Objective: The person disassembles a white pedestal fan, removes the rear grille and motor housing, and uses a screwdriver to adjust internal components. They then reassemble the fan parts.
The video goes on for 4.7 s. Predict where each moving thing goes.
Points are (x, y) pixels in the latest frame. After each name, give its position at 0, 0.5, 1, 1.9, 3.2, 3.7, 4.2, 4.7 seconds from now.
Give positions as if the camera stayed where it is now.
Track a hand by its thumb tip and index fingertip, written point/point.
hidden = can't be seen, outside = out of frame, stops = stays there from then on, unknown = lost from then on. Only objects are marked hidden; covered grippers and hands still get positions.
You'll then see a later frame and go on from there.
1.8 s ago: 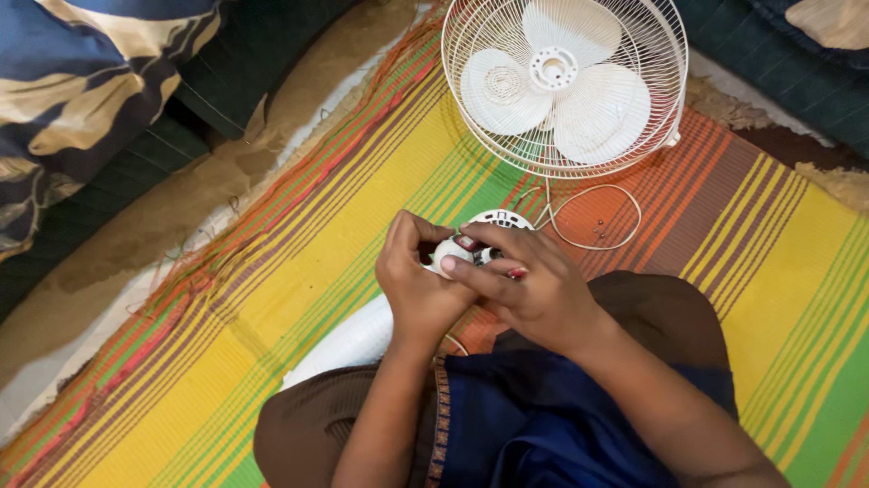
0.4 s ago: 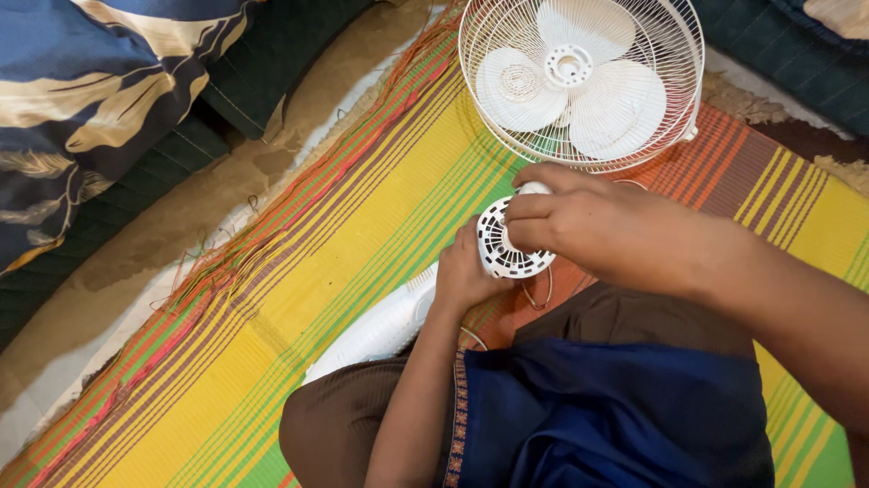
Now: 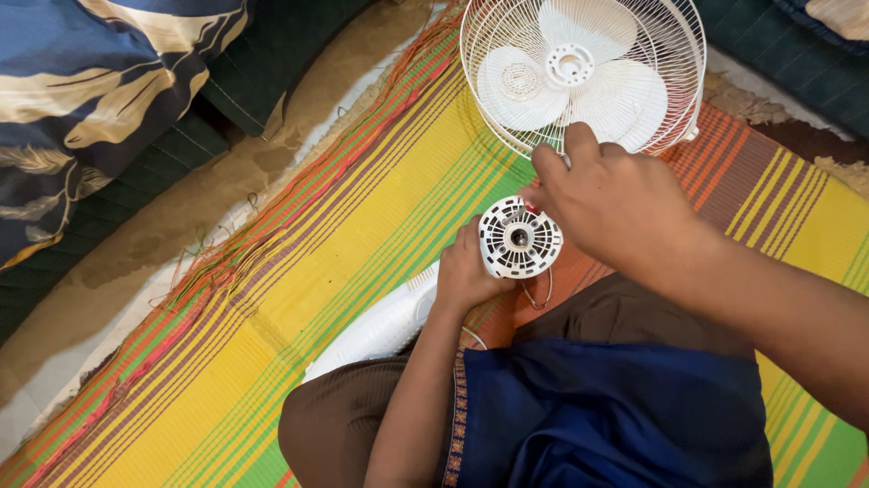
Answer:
screwdriver with stars-and-stripes handle: (535, 205) (528, 202) (520, 199) (527, 194) (544, 204) (551, 186) (546, 194) (597, 175)
right hand: (530, 200)/(560, 162) (546, 241)/(516, 235) (497, 209)/(529, 170) (544, 174)/(527, 159) (562, 170)/(530, 198) (529, 189)/(566, 166) (588, 201)/(540, 151) (669, 153)/(617, 140)

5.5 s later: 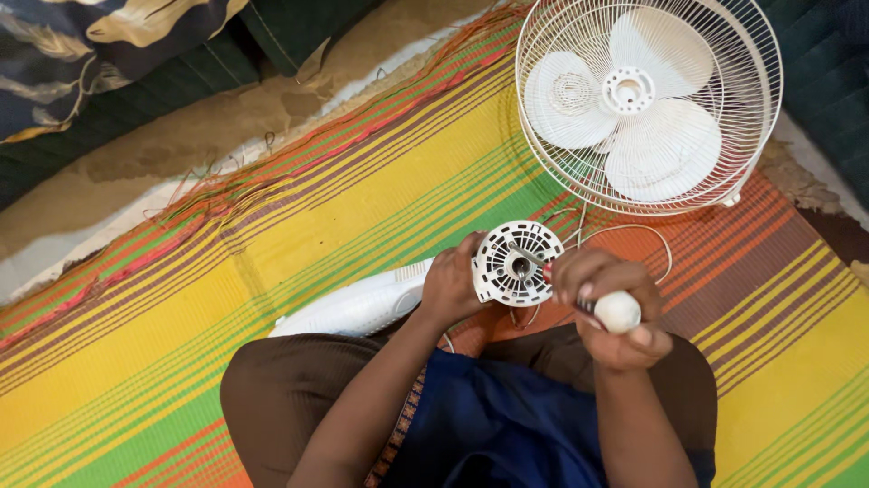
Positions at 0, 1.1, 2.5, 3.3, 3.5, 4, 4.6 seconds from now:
screwdriver with stars-and-stripes handle: (577, 289) (588, 272) (542, 259) (529, 248) (520, 245) (505, 255) (479, 273)
right hand: (639, 332)/(590, 299) (694, 284)/(635, 243) (572, 274)/(596, 248) (507, 263)/(541, 221) (500, 227)/(542, 217) (507, 261)/(527, 227) (434, 286)/(495, 241)

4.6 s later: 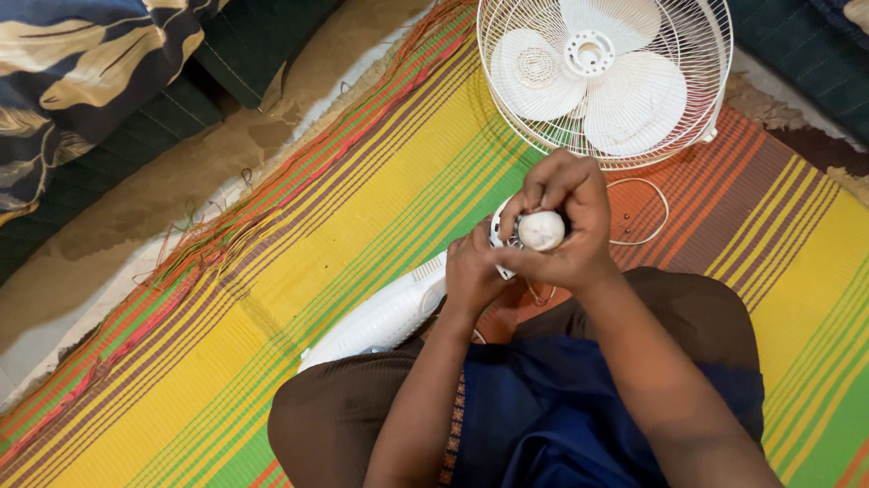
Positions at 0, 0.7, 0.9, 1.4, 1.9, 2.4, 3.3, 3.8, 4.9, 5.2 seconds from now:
screwdriver with stars-and-stripes handle: (535, 229) (559, 221) (571, 203) (560, 154) (549, 162) (539, 147) (538, 199) (559, 166) (581, 138) (547, 133)
white fan body with motor housing: (513, 244) (518, 244) (514, 241) (512, 222) (518, 227) (518, 224) (530, 228) (537, 217) (528, 222) (525, 225)
left hand: (519, 271)/(498, 219) (524, 267)/(491, 217) (521, 268)/(489, 219) (500, 262)/(465, 227) (489, 258)/(468, 222) (475, 259)/(469, 228) (504, 234)/(469, 163) (579, 172)/(571, 134) (600, 146)/(593, 77) (584, 107)/(530, 94)
right hand: (494, 253)/(544, 195) (575, 202)/(543, 198) (571, 222)/(592, 162) (549, 146)/(568, 110) (584, 138)/(535, 137) (497, 151)/(525, 127) (566, 199)/(519, 175) (546, 221)/(577, 157) (538, 262)/(566, 190) (539, 264)/(569, 184)

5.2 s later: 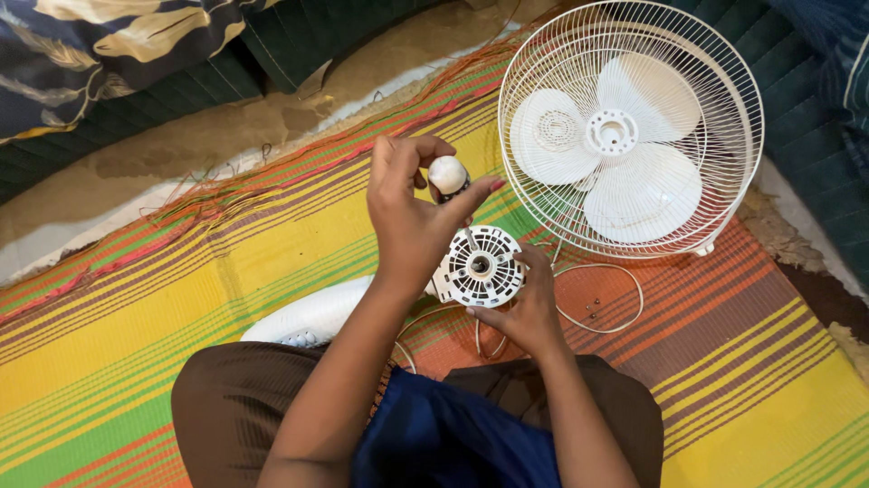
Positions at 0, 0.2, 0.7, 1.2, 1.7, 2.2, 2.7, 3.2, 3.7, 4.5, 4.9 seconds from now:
screwdriver with stars-and-stripes handle: (455, 194) (470, 187) (475, 193) (480, 198) (457, 210) (478, 187) (451, 206) (483, 211) (452, 199) (464, 214) (479, 215)
left hand: (496, 180)/(445, 154) (499, 182)/(466, 137) (504, 196)/(490, 154) (493, 205)/(486, 166) (493, 183)/(470, 179) (496, 195)/(492, 141) (492, 191)/(455, 177) (476, 210)/(504, 170) (490, 185)/(440, 171) (503, 209)/(467, 177) (509, 222)/(493, 183)

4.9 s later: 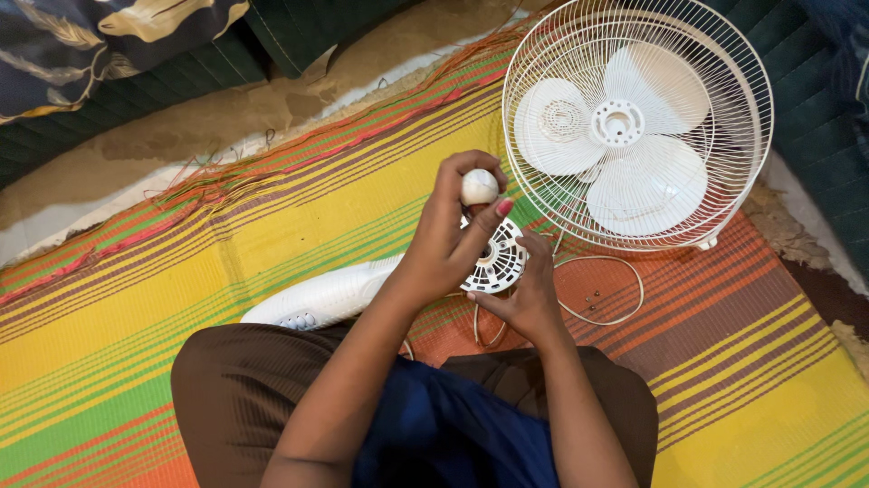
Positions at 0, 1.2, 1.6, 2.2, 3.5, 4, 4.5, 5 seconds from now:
screwdriver with stars-and-stripes handle: (478, 198) (531, 252) (573, 250) (535, 259) (528, 275) stops
white fan body with motor housing: (481, 259) (474, 257) (466, 253) (469, 248) (456, 260) (448, 240) (429, 241) (427, 241)
left hand: (509, 205)/(493, 164) (507, 278)/(497, 221) (426, 289)/(405, 238) (412, 285)/(410, 242) (392, 290)/(403, 265) (384, 262)/(392, 246) (382, 274)/(387, 249) (384, 278)/(385, 250)
right hand: (469, 296)/(519, 237) (540, 260)/(541, 262) (551, 270)/(542, 268) (520, 289)/(524, 289) (526, 292)/(506, 276) (501, 278)/(471, 272) (461, 307)/(466, 309) (452, 339)/(454, 335)

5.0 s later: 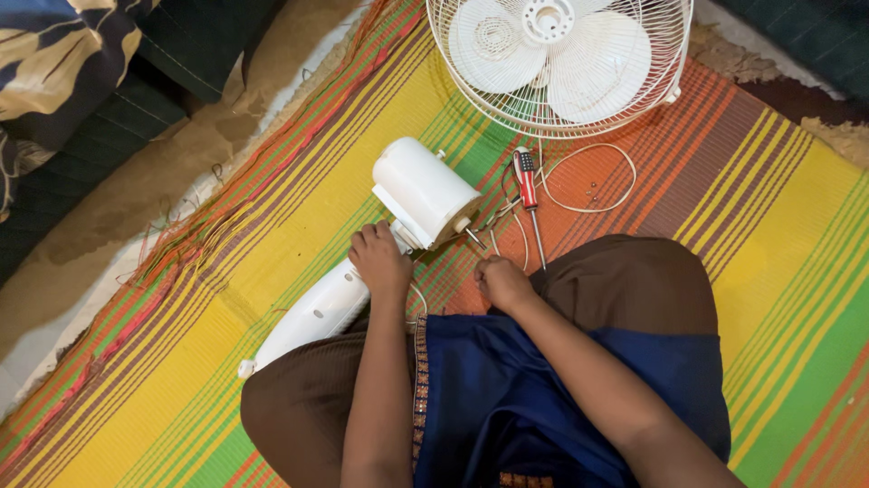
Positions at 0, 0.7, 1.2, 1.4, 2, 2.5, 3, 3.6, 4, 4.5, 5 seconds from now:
left hand: (395, 255)/(385, 227) (431, 253)/(417, 240) (417, 255)/(420, 241) (424, 252)/(423, 239) (431, 224)/(385, 185) (449, 195)/(368, 171) (449, 182)/(372, 158) (447, 181)/(371, 158) (445, 182)/(370, 161) (458, 186)/(384, 153) (457, 186)/(388, 150)
right hand: (479, 283)/(480, 278) (586, 198)/(586, 191) (449, 251)/(433, 213) (450, 241)/(435, 215) (451, 237)/(442, 221) (452, 234)/(443, 222) (451, 225)/(443, 218) (450, 230)/(443, 219) (463, 235)/(470, 192) (453, 227)/(473, 198) (454, 229)/(475, 201)

